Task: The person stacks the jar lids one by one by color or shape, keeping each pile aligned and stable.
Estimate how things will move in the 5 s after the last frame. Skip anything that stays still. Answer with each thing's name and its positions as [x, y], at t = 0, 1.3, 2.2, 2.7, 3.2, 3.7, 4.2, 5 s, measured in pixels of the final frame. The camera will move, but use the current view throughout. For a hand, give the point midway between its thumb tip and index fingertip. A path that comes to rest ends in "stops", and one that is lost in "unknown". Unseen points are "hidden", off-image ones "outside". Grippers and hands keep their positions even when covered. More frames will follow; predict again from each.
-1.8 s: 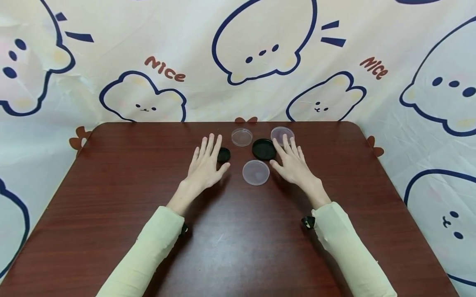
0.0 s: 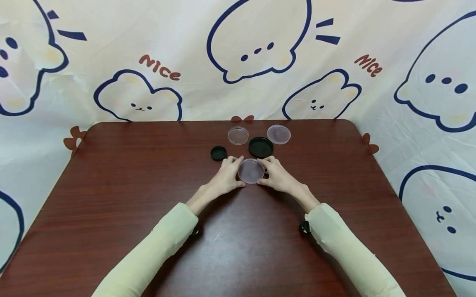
large translucent plastic lid: [251, 171] [237, 179] [224, 187] [223, 187] [222, 187] [222, 187] [222, 187] [225, 191]
left hand: [240, 170] [228, 180] [215, 188] [215, 189] [214, 188] [213, 187] [213, 186] [224, 170]
right hand: [252, 171] [239, 179] [226, 186] [225, 186] [224, 186] [224, 186] [227, 187] [249, 180]

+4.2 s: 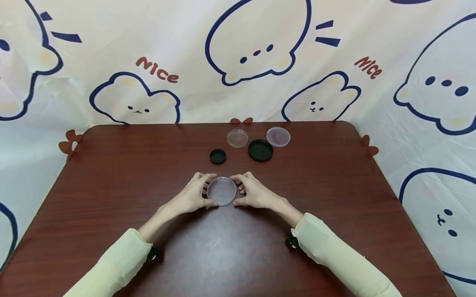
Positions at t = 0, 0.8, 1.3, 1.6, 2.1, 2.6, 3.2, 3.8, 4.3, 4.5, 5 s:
left hand: [213, 190] [224, 173] [238, 164] [250, 158] [261, 146] [269, 139] [271, 133] [273, 138] [274, 136] stops
right hand: [227, 191] [249, 183] [270, 166] [277, 160] [284, 151] [282, 145] [284, 138] stops

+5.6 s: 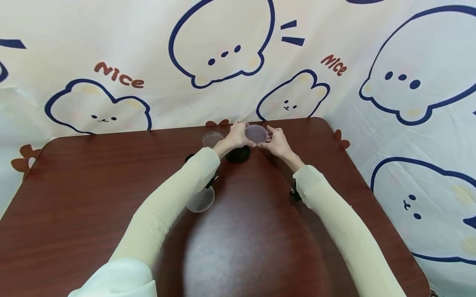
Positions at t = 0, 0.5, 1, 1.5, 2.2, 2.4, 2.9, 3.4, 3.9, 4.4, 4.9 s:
large translucent plastic lid: [256, 134] [253, 138] [249, 143] [241, 149] [226, 162] [225, 165] [213, 179] [203, 189] [199, 193] stops
left hand: [248, 135] [244, 138] [239, 142] [230, 150] [216, 162] [214, 167] [201, 181] [191, 191] [186, 196] stops
right hand: [258, 135] [256, 139] [251, 143] [242, 149] [229, 161] [227, 166] [215, 179] [206, 188] [201, 192] stops

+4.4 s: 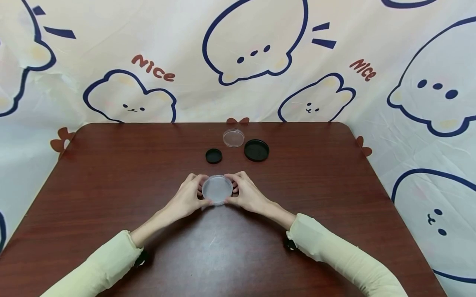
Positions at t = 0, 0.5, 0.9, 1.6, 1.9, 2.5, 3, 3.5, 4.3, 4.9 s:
left hand: [206, 190] [205, 190] [205, 188] [204, 171] [210, 155] [217, 139] [226, 137] stops
right hand: [220, 188] [220, 188] [220, 187] [226, 169] [229, 158] [231, 139] stops

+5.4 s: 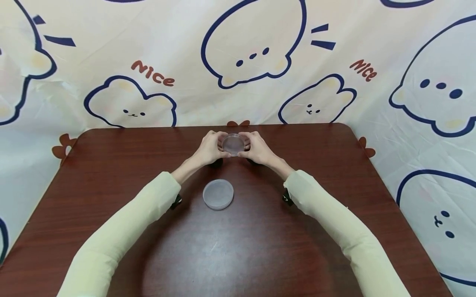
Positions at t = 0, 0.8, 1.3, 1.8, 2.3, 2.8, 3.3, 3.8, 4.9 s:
smaller clear plastic lid: [234, 145] [228, 161] [221, 180] [216, 192] stops
left hand: [225, 145] [220, 161] [212, 178] [208, 190] [208, 192] [207, 192] [207, 193] [206, 192] [240, 154]
right hand: [233, 144] [230, 160] [224, 177] [219, 188] [219, 189] [218, 190] [218, 191] [218, 189] [259, 152]

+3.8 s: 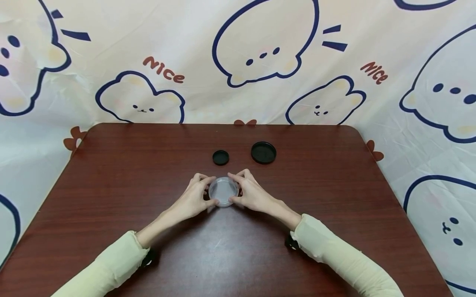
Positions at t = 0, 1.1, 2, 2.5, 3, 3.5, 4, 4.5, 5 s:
large black lid: [263, 153] [263, 153] [267, 150] [264, 156] [262, 170] [264, 182] [264, 186] stops
left hand: [212, 190] [247, 153] [254, 149] [253, 154] [252, 169] [253, 181] [254, 185] stops
right hand: [224, 186] [265, 151] [266, 149] [264, 155] [264, 169] [264, 181] [265, 185] stops

